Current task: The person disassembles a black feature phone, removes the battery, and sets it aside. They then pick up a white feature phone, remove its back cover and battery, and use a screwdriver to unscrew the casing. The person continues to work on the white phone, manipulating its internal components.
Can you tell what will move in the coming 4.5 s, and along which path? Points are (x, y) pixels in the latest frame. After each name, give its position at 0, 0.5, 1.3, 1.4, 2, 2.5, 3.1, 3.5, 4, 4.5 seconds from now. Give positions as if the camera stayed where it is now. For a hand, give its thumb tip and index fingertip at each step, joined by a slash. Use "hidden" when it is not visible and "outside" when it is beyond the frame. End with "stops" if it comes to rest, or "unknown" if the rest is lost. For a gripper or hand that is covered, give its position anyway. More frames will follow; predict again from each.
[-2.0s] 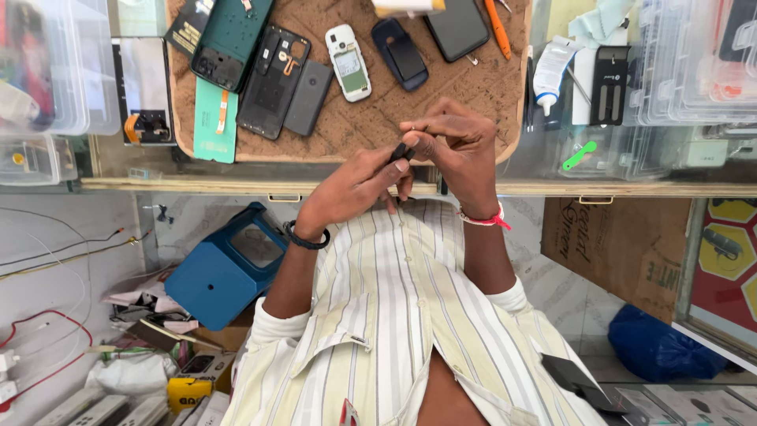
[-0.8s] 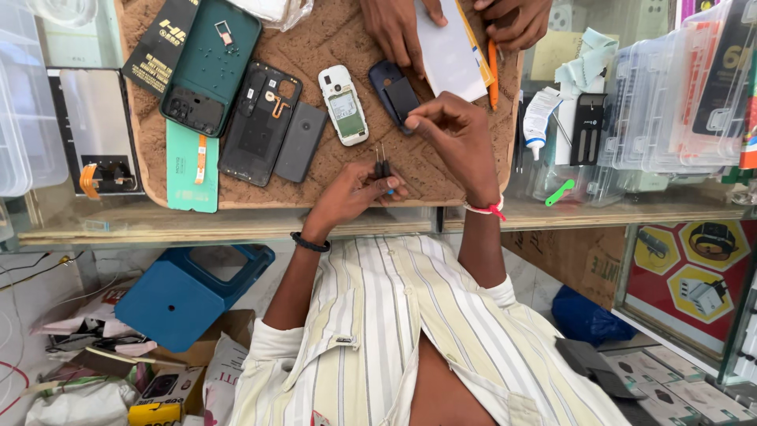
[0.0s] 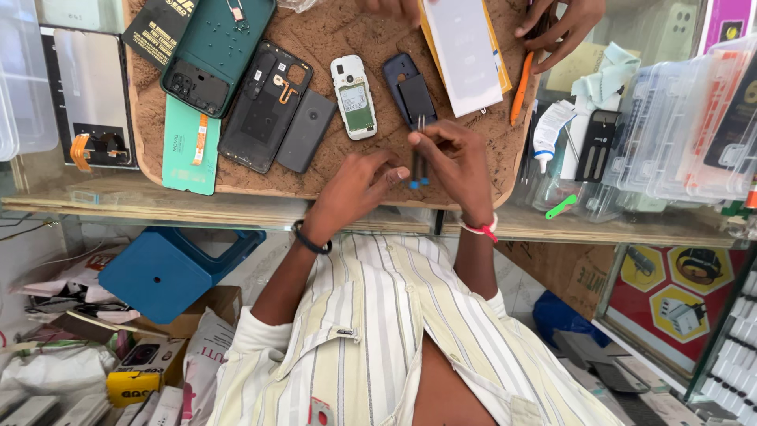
white feature phone: (354, 97) (354, 97) (357, 144) (357, 151) (386, 175) (400, 195) (407, 191) (405, 190) (390, 181) (352, 160)
black screwdriver with blue cap: (423, 156) (421, 161) (446, 141) (451, 137) (502, 186) (504, 200) (490, 206) (496, 197) (473, 183) (509, 141)
black screwdriver with blue cap: (416, 156) (417, 184) (426, 182) stops
left hand: (407, 171)/(398, 169) (366, 122)/(340, 87) (358, 137)/(355, 98) (347, 131)/(355, 97) (349, 161)/(395, 125) (357, 196)/(407, 147) (382, 193)/(416, 150) (380, 190)/(413, 153) (363, 174)/(396, 144) (337, 138)/(355, 109)
right hand: (411, 141)/(412, 143) (400, 155)/(409, 146) (437, 160)/(423, 135) (447, 157)/(455, 114) (476, 177)/(481, 144) (484, 193)/(596, 206) (471, 203)/(537, 218) (487, 196)/(538, 210) (465, 185)/(507, 191) (493, 149)/(492, 130)

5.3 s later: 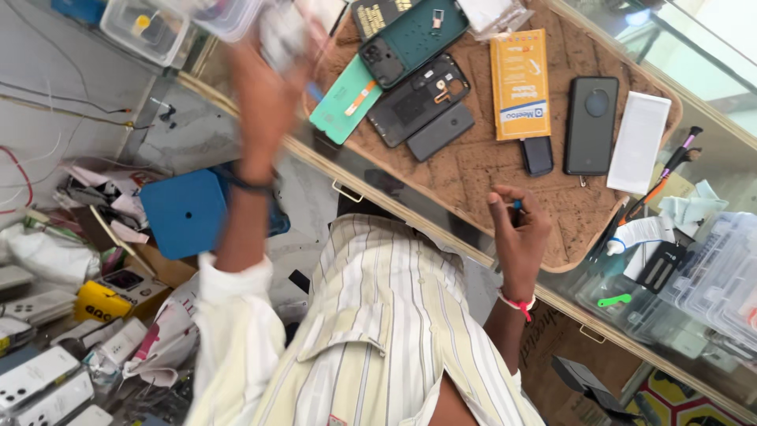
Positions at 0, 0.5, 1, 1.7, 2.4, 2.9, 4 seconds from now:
white feature phone: (284, 35) outside (462, 157) (461, 163) (458, 158) (455, 158) (462, 163)
black screwdriver with blue cap: (516, 211) (509, 175) (496, 180) (512, 188) stops
screen protector in white sleeve: (639, 142) (639, 142) (639, 142) (639, 142) (663, 155) (660, 200) (636, 229)
left hand: (313, 50)/(261, 19) outside (469, 154)/(471, 120) (474, 166)/(485, 154) (476, 164)/(488, 154) (476, 165)/(488, 155) (493, 175)/(502, 162)
right hand: (492, 195)/(496, 190) (499, 176)/(507, 158) (515, 166)/(523, 163) (564, 127)/(597, 120) (654, 160)/(681, 155) (725, 193)/(718, 221) (654, 217)/(703, 207)

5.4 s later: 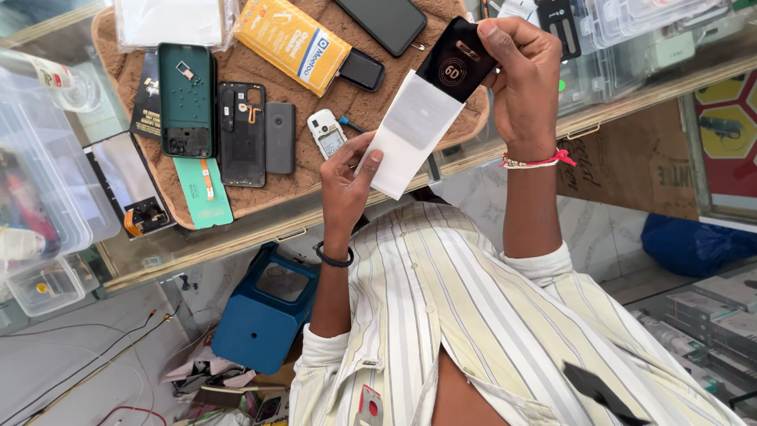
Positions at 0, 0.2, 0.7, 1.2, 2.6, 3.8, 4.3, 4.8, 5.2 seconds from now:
screen protector in white sleeve: (416, 128) (428, 127) (404, 136) (401, 138) outside (363, 40) stops
black phone battery: (361, 70) (361, 70) (361, 70) (361, 70) (361, 70) (361, 70) (363, 69) (393, 24) (403, 34)
left hand: (381, 152)/(376, 131) (383, 153)/(381, 133) (384, 145)/(385, 128) (398, 151)/(391, 128) (329, 168)/(330, 156) (334, 149)/(311, 139) (334, 146)/(316, 137) (330, 150)/(314, 140) (329, 150)/(314, 133)
right hand: (490, 27)/(478, 32) (491, 27)/(485, 27) (456, 57)/(458, 52) (450, 80)/(458, 61) outside (351, 96)/(364, 64) (358, 88)/(386, 64) (385, 21)/(404, 13) (373, 102)/(385, 68)

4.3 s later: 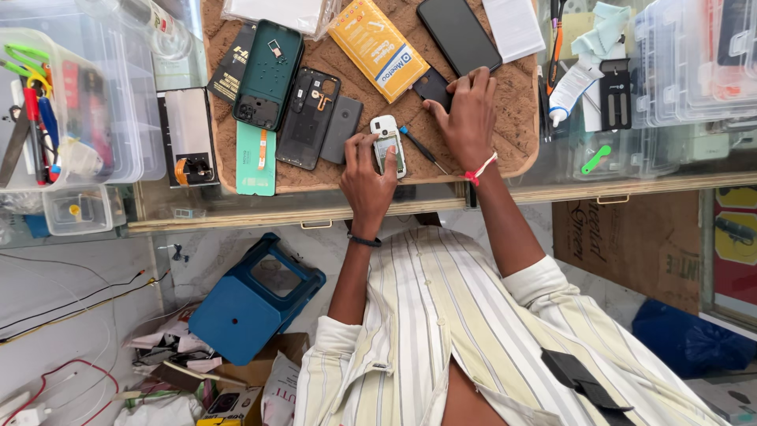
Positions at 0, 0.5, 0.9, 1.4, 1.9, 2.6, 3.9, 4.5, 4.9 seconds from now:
white feature phone: (388, 147) (388, 148) (390, 146) (389, 148) (388, 151) (395, 160) stops
black screwdriver with blue cap: (423, 150) (423, 150) (423, 150) (423, 150) (423, 150) (436, 119) (403, 131) (406, 131) (409, 129)
black phone battery: (435, 89) (472, 57) (481, 67) (481, 67) (481, 67) (481, 67) (481, 67) hidden hidden
dark blue phone back cover: (431, 89) (431, 89) (439, 93) (449, 98) (442, 101) stops
left hand: (391, 149)/(376, 136) (386, 151)/(375, 138) (385, 151)/(376, 133) (386, 153)/(376, 134) (383, 153)/(374, 133) (409, 167)/(384, 136) (410, 162)/(380, 134) (402, 159)/(380, 134) (400, 158)/(382, 136)
right hand: (424, 105)/(454, 90) (463, 54)/(481, 52) (434, 120)/(453, 92) (445, 121)/(449, 99) (422, 153)/(434, 142) (428, 125)/(456, 94) (402, 123)/(407, 114) (406, 129)/(414, 114) (409, 122)/(422, 112)

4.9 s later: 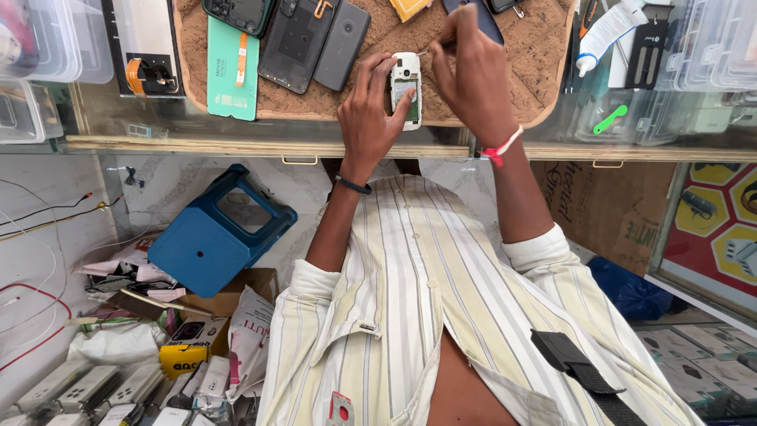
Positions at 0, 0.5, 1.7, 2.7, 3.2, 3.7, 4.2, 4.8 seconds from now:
black screwdriver with blue cap: (442, 47) (448, 47) (460, 34) (488, 26) (438, 59) (430, 50) (416, 46) (415, 41)
left hand: (411, 91)/(394, 59) (411, 94)/(394, 61) (411, 90)/(394, 56) (421, 98)/(407, 64) stops
right hand: (433, 43)/(452, 31) (432, 45)/(457, 31) (438, 45)/(447, 39) (488, 26)/(490, 25) (441, 51)/(454, 55) (430, 44)/(444, 47) (414, 39)/(421, 36) (402, 37)/(418, 17)

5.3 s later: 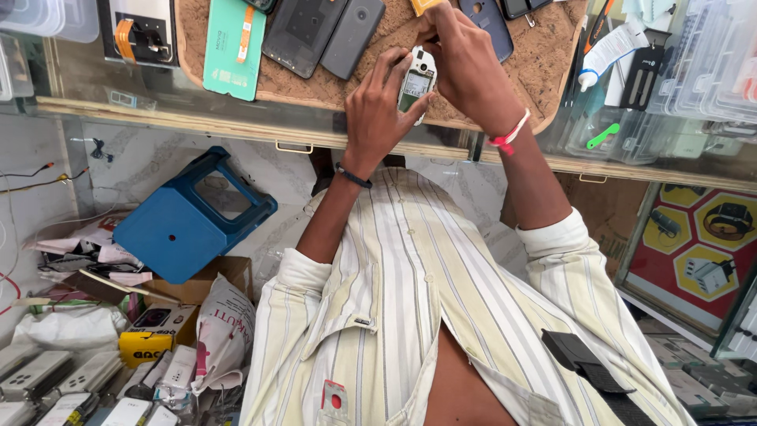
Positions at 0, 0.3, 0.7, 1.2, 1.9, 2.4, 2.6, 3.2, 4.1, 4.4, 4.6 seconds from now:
black screwdriver with blue cap: (433, 40) (437, 36) (445, 30) (445, 32) (449, 40) (468, 43) (480, 49) (508, 99) (472, 97) stops
left hand: (435, 96)/(409, 58) (434, 96)/(409, 57) (434, 95)/(410, 56) (432, 96)/(410, 57) (419, 47)/(425, 23) (418, 42)/(423, 27) (414, 42)/(419, 28) (490, 31)/(491, 22) (425, 124)/(446, 68) stops
right hand: (423, 47)/(429, 29) (428, 46)/(436, 22) (432, 27)/(453, 14) (428, 36)/(455, 19) (436, 48)/(452, 32) (463, 42)/(478, 35) (479, 44)/(497, 42) (513, 96)/(530, 95) (466, 92)/(482, 80) (463, 94)/(476, 83) (461, 95)/(475, 84)

